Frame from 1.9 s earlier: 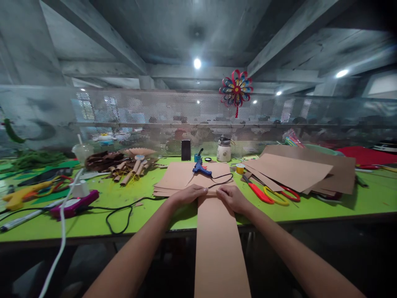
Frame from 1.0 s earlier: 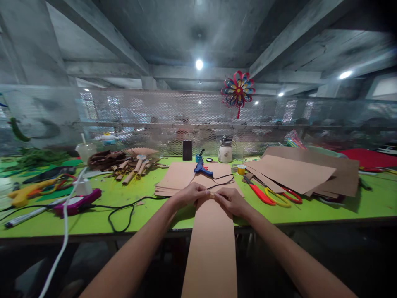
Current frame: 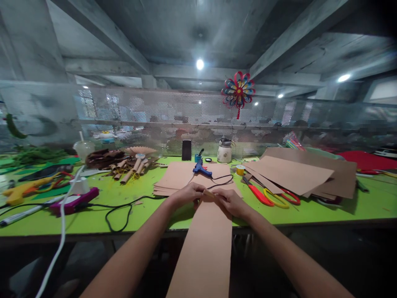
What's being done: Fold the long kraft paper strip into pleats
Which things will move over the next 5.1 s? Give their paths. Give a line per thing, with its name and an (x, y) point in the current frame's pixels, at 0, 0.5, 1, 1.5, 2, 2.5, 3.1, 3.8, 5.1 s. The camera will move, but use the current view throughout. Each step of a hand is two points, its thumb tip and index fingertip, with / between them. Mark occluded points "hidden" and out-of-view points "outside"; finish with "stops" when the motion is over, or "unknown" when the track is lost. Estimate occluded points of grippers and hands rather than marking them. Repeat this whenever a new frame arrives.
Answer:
left hand: (205, 198)/(209, 200) (206, 200)/(207, 200) (211, 200)/(207, 202) (212, 196)/(208, 201) (212, 196)/(206, 201) (211, 198)/(207, 201) (207, 196)/(208, 200) (210, 196)/(209, 202) (202, 194)/(201, 197)
right hand: (217, 197)/(209, 194) (216, 200)/(207, 196) (215, 200)/(207, 197) (215, 199)/(208, 197) (215, 200)/(208, 197) (215, 200)/(207, 198) (216, 197)/(216, 202) (212, 200)/(214, 205) (219, 194)/(215, 195)

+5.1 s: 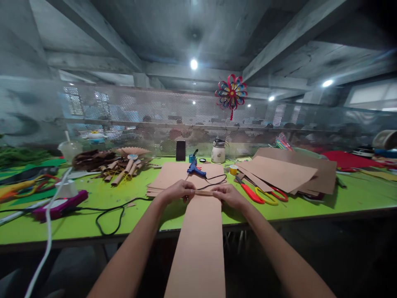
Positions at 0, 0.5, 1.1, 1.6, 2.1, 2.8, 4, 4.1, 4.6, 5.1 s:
long kraft paper strip: (200, 242) (202, 238) (209, 234) (216, 226) (172, 224) (197, 229) (201, 239) (201, 239) (203, 240) (194, 242)
left hand: (197, 194)/(196, 197) (197, 192)/(195, 194) (205, 192)/(198, 200) (203, 192)/(204, 195) unknown
right hand: (213, 193)/(209, 194) (214, 189)/(212, 193) (210, 190)/(211, 198) (214, 191)/(204, 183) (208, 178)/(207, 181) (205, 188)/(205, 190) (207, 193)/(204, 196) (206, 194)/(205, 195) (205, 194)/(203, 196) (203, 196)/(204, 198)

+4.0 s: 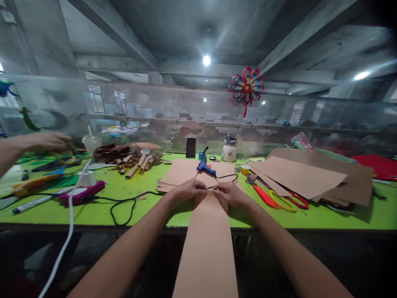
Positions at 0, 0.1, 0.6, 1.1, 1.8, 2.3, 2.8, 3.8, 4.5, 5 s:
long kraft paper strip: (208, 240) (209, 240) (211, 242) (201, 243) (204, 245) (205, 246) (204, 247) (218, 238) (217, 238) (226, 237)
left hand: (210, 194)/(208, 197) (209, 194)/(208, 197) (210, 194)/(212, 195) (210, 197)/(210, 199) (204, 194)/(207, 196) (210, 194)/(206, 200) (211, 194)/(205, 200) (214, 188)/(215, 191) (215, 188)/(217, 190) (215, 188)/(215, 194)
right hand: (216, 193)/(213, 195) (216, 194)/(214, 195) (214, 193)/(212, 196) (212, 195)/(212, 198) (213, 199)/(206, 195) (213, 198)/(211, 198) (214, 196)/(209, 193) (218, 188)/(218, 190) stops

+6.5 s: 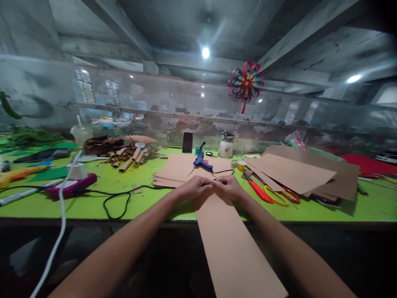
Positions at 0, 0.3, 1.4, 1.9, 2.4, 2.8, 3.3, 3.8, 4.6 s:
long kraft paper strip: (226, 233) (222, 230) (219, 235) (214, 234) (211, 236) (205, 237) (211, 237) stops
left hand: (214, 187)/(212, 193) (212, 185)/(206, 190) (213, 188)/(202, 195) (211, 186)/(203, 191) (211, 191)/(206, 196) (212, 190)/(210, 194) (209, 192)/(208, 195) (212, 194)/(207, 195) (208, 187)/(198, 192)
right hand: (213, 183)/(215, 189) (219, 177)/(220, 183) (217, 186)/(218, 192) (216, 184)/(216, 189) (211, 192)/(215, 197) (212, 191)/(218, 198) (210, 193)/(211, 196) (211, 192)/(212, 198) (215, 186)/(217, 191)

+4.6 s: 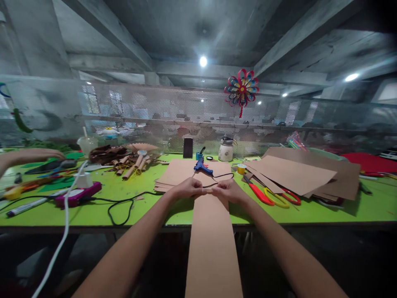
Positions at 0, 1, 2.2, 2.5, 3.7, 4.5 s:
long kraft paper strip: (213, 240) (208, 236) (215, 231) (211, 235) (203, 236) (212, 237)
right hand: (215, 190)/(217, 195) (215, 186)/(217, 192) (209, 194)/(214, 199) (208, 193)/(212, 198) (212, 190)/(209, 193) (213, 192)/(208, 192)

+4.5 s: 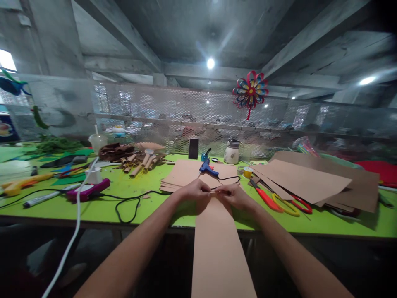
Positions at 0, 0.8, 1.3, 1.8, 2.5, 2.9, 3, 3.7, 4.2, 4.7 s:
long kraft paper strip: (217, 241) (212, 242) (214, 241) (217, 240) (223, 240) (227, 239) (228, 239) (222, 234) (222, 237) (222, 239)
left hand: (211, 196)/(210, 200) (207, 197)/(211, 201) (210, 192)/(211, 198) (214, 194)/(212, 199) (217, 193)/(211, 198) (218, 193)/(212, 198) (217, 193)/(212, 198) (211, 191)/(216, 193) (212, 191)/(215, 196) (216, 192)/(213, 198)

